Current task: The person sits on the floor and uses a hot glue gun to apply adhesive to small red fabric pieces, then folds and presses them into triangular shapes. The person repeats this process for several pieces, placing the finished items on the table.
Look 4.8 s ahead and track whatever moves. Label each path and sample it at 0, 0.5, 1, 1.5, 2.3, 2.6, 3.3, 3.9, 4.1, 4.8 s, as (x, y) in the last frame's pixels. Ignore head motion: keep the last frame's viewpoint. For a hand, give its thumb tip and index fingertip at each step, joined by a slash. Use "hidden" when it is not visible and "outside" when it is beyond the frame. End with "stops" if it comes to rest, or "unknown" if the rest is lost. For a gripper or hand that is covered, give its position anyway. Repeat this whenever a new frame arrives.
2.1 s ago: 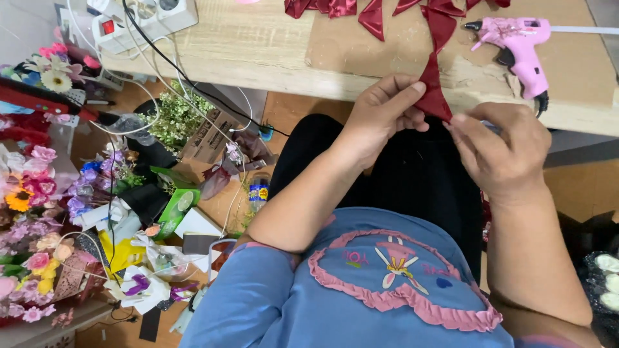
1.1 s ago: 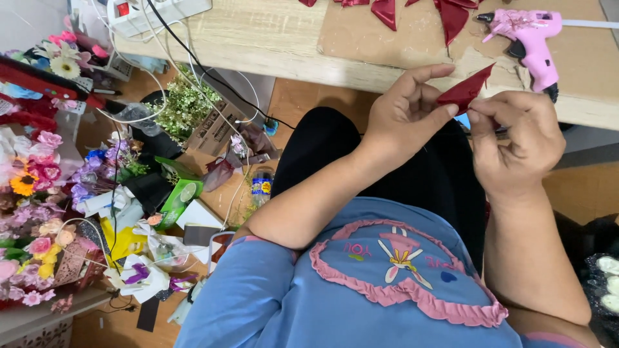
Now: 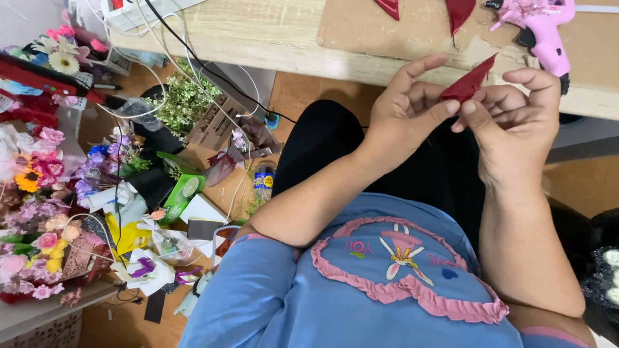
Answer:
red satin fabric piece: (467, 83) (466, 87) (460, 105) (453, 123) (451, 130) (446, 133) (462, 106) (461, 106) (457, 108) (412, 50)
left hand: (456, 106)/(444, 57) (453, 106)/(447, 70) (450, 106)/(455, 104) (452, 111)/(454, 122) (453, 113)/(454, 125) (453, 127)/(442, 137) (448, 115)/(455, 72) (446, 115)/(450, 68) (442, 113)/(446, 71) (398, 61)/(393, 43)
right hand: (465, 103)/(511, 84) (463, 105)/(505, 83) (482, 116)/(493, 80) (479, 109)/(480, 105) (476, 119)/(470, 111) (453, 132)/(465, 126) (472, 110)/(508, 95) (473, 109)/(515, 86) (469, 113)/(502, 88) (475, 98)/(494, 81)

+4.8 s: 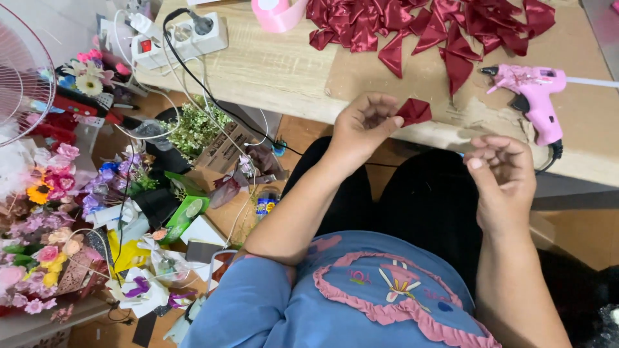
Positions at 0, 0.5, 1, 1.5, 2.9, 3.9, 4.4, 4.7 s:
pink hot glue gun: (532, 85) (532, 85) (532, 85) (532, 85) (532, 85) (580, 75) (536, 141) (494, 157)
red satin fabric piece: (392, 55) (392, 55) (392, 55) (396, 60) (432, 73) (407, 106) (422, 112) (423, 114)
left hand: (400, 120)/(396, 104) outside outside (383, 68)/(384, 49) (425, 86)/(424, 69) (407, 121)/(409, 112) (403, 120)/(418, 123) (404, 125)/(417, 126)
right hand: (473, 159)/(491, 145) (481, 180)/(492, 171) (482, 186)/(493, 177) (466, 184)/(471, 176) (466, 183)/(475, 178) (558, 106)/(580, 104) (481, 169)/(488, 152) (455, 172)/(461, 167)

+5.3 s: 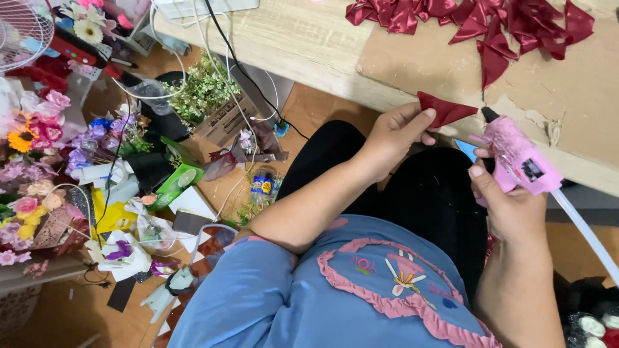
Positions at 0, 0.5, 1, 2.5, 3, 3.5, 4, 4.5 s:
pink hot glue gun: (517, 155) (510, 151) (492, 150) (487, 159) (473, 159) (473, 158) (473, 158) (569, 123)
red satin fabric piece: (445, 110) (437, 105) (434, 107) (434, 117) (434, 125) (433, 126) (433, 124) (429, 117)
left hand: (431, 113)/(443, 113) (424, 108)/(436, 104) (420, 113)/(432, 107) (424, 120)/(436, 112) (428, 127)/(438, 108) (426, 128)/(439, 107) (428, 128)/(438, 104) (418, 117)/(422, 92)
right hand: (475, 165)/(483, 153) (469, 162)/(483, 157) (455, 161)/(466, 163) (451, 164)/(466, 176) (440, 164)/(453, 172) (441, 165)/(455, 174) (442, 165)/(457, 174) (521, 134)/(533, 136)

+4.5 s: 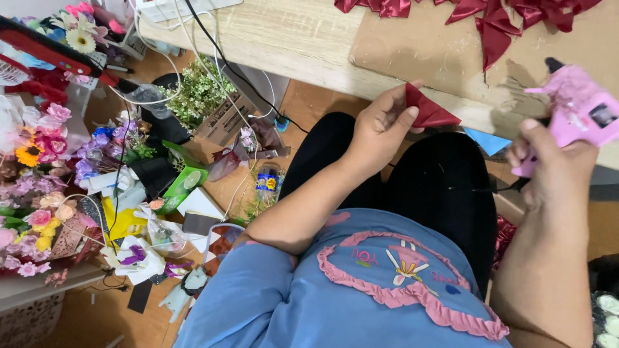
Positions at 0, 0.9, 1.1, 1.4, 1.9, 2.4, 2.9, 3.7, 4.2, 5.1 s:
pink hot glue gun: (578, 106) (593, 50) (594, 54) (589, 63) (600, 70) stops
red satin fabric piece: (427, 109) (436, 97) (438, 92) (449, 92) (469, 117) (477, 112) (473, 115) (473, 123) (472, 124) (471, 159)
left hand: (415, 111)/(419, 84) (423, 97)/(419, 68) (426, 91)/(420, 62) (435, 91)/(432, 62) (458, 111)/(460, 80) (472, 131)/(465, 81) (475, 139)/(465, 84) (475, 152)/(465, 92) (468, 144)/(464, 95) (468, 155)/(478, 144)
right hand: (527, 120)/(541, 121) (560, 67)/(564, 72) (563, 70)/(573, 82) (577, 81)/outside (488, 142)/(504, 146) (489, 145)/(491, 146) (489, 135)/(497, 136) (478, 141)/(521, 128) (474, 147)/(518, 131) (490, 142)/(500, 142)

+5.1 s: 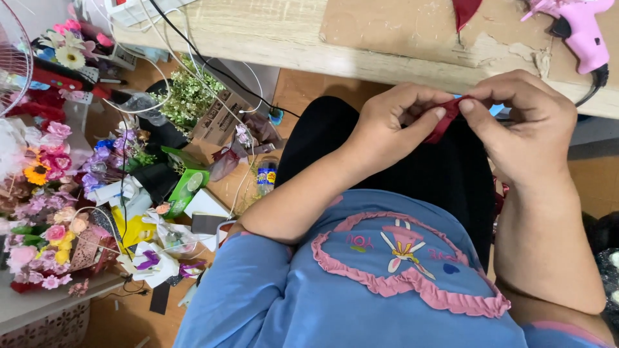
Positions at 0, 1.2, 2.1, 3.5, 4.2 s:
red satin fabric piece: (445, 118) (433, 129) (444, 93) (402, 45) hidden
left hand: (441, 113)/(450, 100) (440, 107)/(442, 121) (426, 105)/(427, 107) (382, 56)/(382, 50) outside
right hand: (464, 98)/(473, 97) (460, 120)/(455, 114) (460, 102)/(483, 87) (528, 86)/(558, 70) (576, 61)/outside

